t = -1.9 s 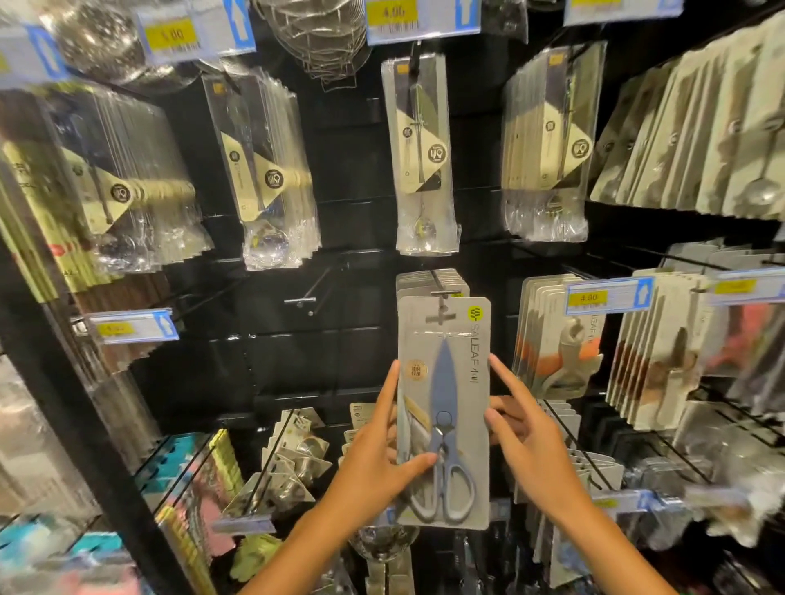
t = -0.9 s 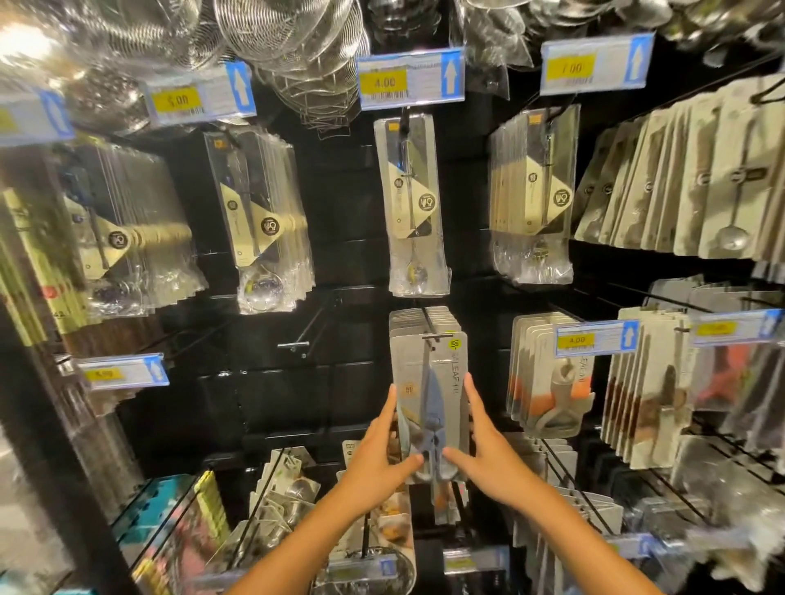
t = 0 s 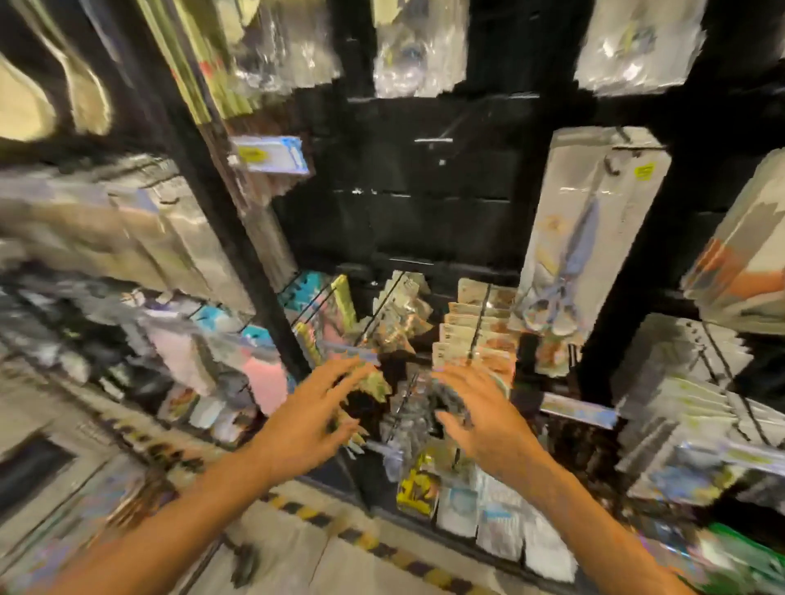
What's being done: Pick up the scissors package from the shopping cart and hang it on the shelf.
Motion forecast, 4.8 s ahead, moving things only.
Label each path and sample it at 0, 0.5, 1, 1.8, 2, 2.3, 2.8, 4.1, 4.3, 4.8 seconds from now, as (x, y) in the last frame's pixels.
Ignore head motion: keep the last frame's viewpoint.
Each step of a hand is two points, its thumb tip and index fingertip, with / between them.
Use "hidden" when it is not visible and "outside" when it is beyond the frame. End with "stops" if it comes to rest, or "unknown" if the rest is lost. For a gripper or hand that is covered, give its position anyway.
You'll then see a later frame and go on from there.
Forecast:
blue-handled scissors package: hidden hidden (110, 495) (110, 495) (110, 495) (110, 495) (110, 495) (68, 547) (50, 556) (41, 556)
blue-handled scissors package: hidden hidden hidden hidden hidden hidden hidden (70, 490) (70, 490) (91, 496)
left hand: (360, 422)/(368, 366) outside/(43, 545) outside outside outside outside (59, 554)/(54, 549) (51, 561)/(25, 551) (36, 566)/(7, 558) (29, 565)/outside
right hand: (437, 408)/(431, 368) (167, 539)/(158, 504) outside (52, 513)/(57, 495) (49, 506)/(54, 493) (55, 502)/(61, 489) (95, 501)/(101, 484) (67, 538)/(87, 510) (80, 507)/(97, 479) (107, 508)/(124, 467)

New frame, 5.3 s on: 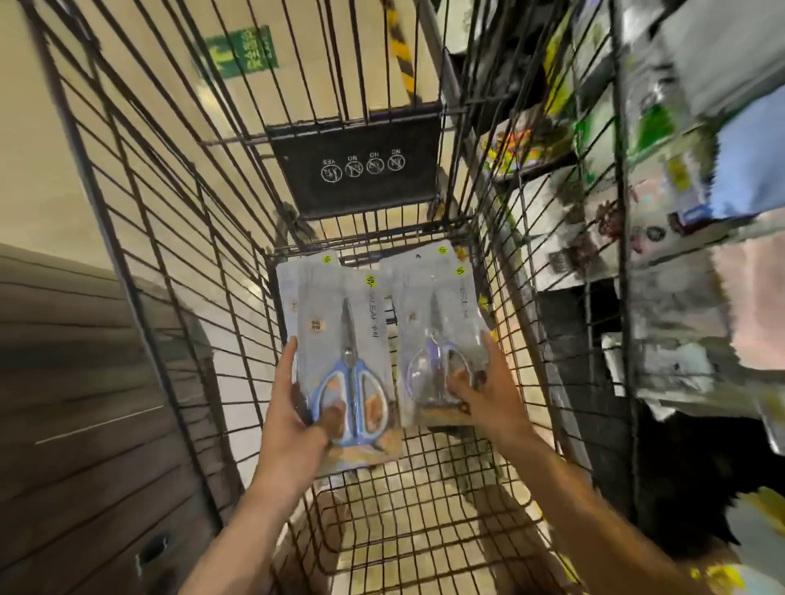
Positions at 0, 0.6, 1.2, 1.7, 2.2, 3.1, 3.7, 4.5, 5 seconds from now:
blue-handled scissors package: (348, 366) (270, 422) hidden hidden hidden hidden hidden hidden hidden
blue-handled scissors package: (439, 343) outside hidden hidden hidden hidden hidden hidden hidden
left hand: (343, 418)/(301, 340) (204, 566)/(148, 364) unknown
right hand: (448, 378)/(472, 326) outside/(598, 538) unknown

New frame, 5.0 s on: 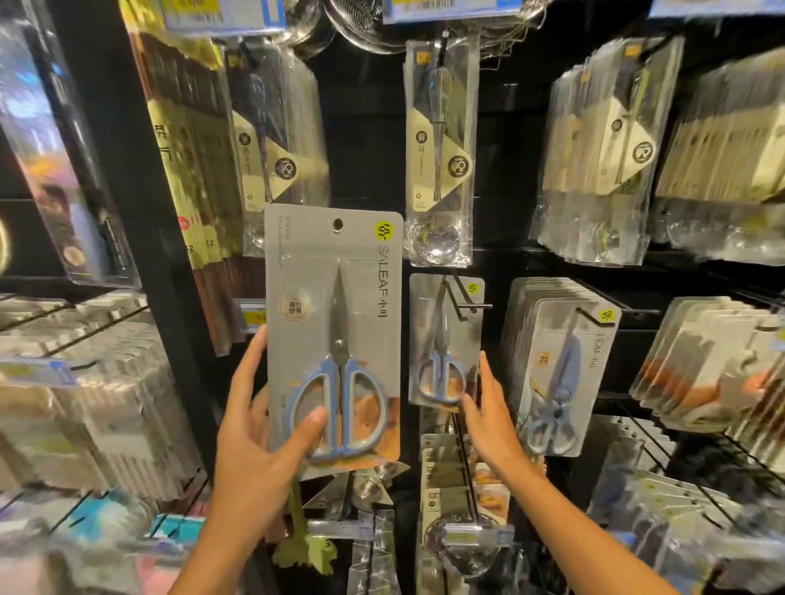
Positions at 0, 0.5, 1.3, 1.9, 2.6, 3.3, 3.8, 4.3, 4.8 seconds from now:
blue-handled scissors package: (335, 341) (370, 372) (433, 443) (464, 428) (452, 374) (447, 337) (447, 337) hidden hidden
blue-handled scissors package: (444, 341) (426, 339) (426, 339) (426, 339) (426, 339) hidden hidden hidden hidden
left hand: (327, 416)/(266, 327) (354, 458)/(297, 365) (411, 498)/(366, 398) (448, 467)/(402, 373) (447, 410)/(410, 344) (428, 402)/(416, 353) outside/(270, 566) outside unknown
right hand: (463, 391)/(482, 352) (441, 436)/(456, 370) (481, 490)/(497, 419) (513, 463)/(524, 404) (457, 412)/(503, 357) (447, 393)/(473, 353) (333, 569)/(307, 535) outside outside

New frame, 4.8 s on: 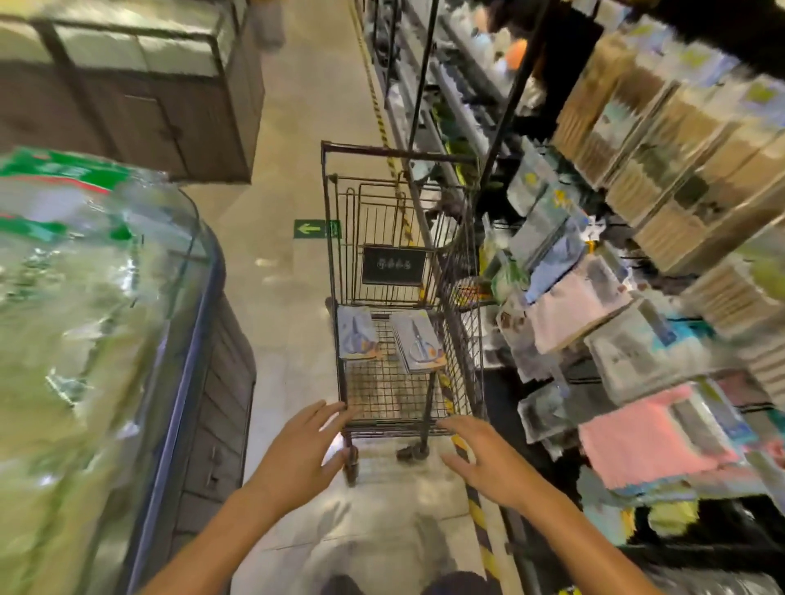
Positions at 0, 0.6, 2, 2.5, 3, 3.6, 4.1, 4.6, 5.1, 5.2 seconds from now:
blue-handled scissors package: (418, 340) (418, 340) (416, 334) (418, 348) (406, 341) (380, 332) (374, 330) (378, 310) (394, 268) (413, 266)
blue-handled scissors package: hidden hidden hidden (414, 295) (414, 295) (416, 316) (412, 320) (413, 317) (450, 295) (469, 291)
left hand: (346, 450)/(349, 415) (385, 392)/(382, 369) (385, 365)/(382, 350) (389, 368)/(386, 355) (399, 355)/(389, 336) (379, 347)/(365, 320) (371, 344)/(358, 320) (374, 331)/(361, 296) (378, 291)/(375, 243) (399, 290)/(395, 240)
right hand: (442, 451)/(438, 418) (457, 369)/(451, 354) (414, 355)/(432, 334) (418, 366)/(431, 354) (415, 358)/(422, 343) (413, 343)/(438, 332) (411, 358)/(428, 335) (415, 353)/(426, 332) (443, 343)/(481, 327) (464, 333)/(498, 339)

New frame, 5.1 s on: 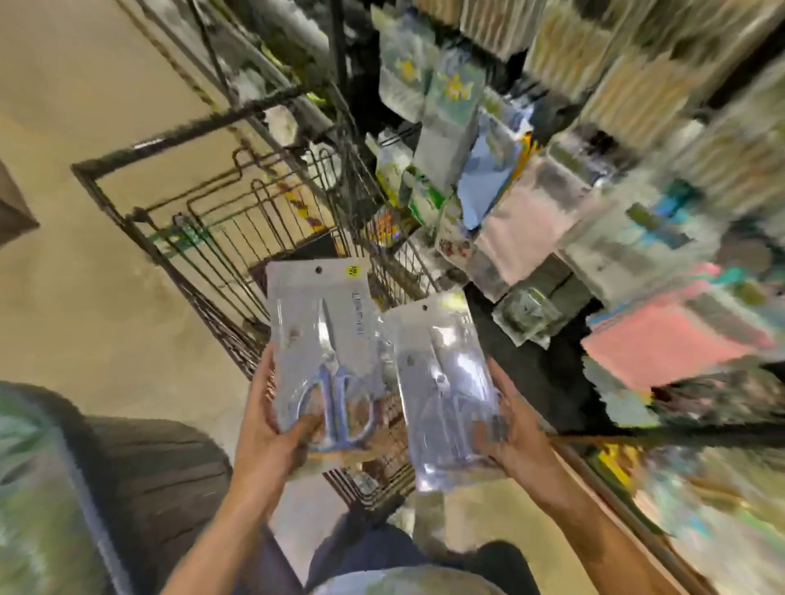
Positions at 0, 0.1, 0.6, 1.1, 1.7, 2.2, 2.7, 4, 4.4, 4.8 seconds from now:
blue-handled scissors package: (326, 362) (371, 382) outside hidden hidden hidden hidden hidden hidden hidden
blue-handled scissors package: (443, 389) (498, 427) outside hidden hidden hidden hidden outside hidden hidden
left hand: (326, 412)/(275, 344) (364, 422)/(308, 345) outside/(776, 574) unknown
right hand: (456, 435)/(483, 365) (514, 477)/(525, 391) outside unknown

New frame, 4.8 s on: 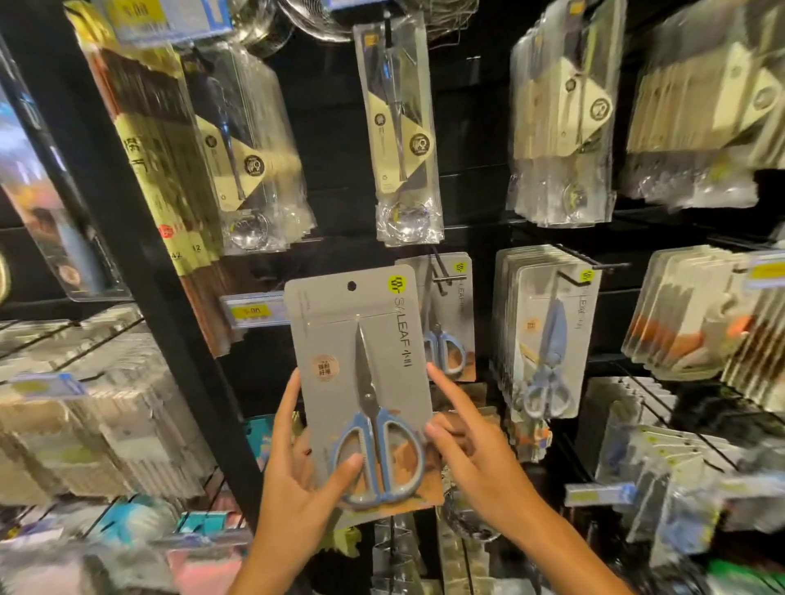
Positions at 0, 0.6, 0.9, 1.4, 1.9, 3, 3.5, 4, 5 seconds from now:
blue-handled scissors package: (365, 395) (448, 397) (458, 390) (451, 367) (444, 325) (378, 368) hidden hidden hidden
left hand: (362, 453)/(302, 372) (423, 449)/(383, 365) (432, 435)/(390, 356) (429, 419)/(394, 348) (440, 368)/(400, 317) outside outside unknown
right hand: (428, 422)/(430, 364) (493, 427)/(500, 373) (500, 418)/(507, 367) (479, 417)/(499, 363) (444, 377)/(483, 320) outside outside outside outside

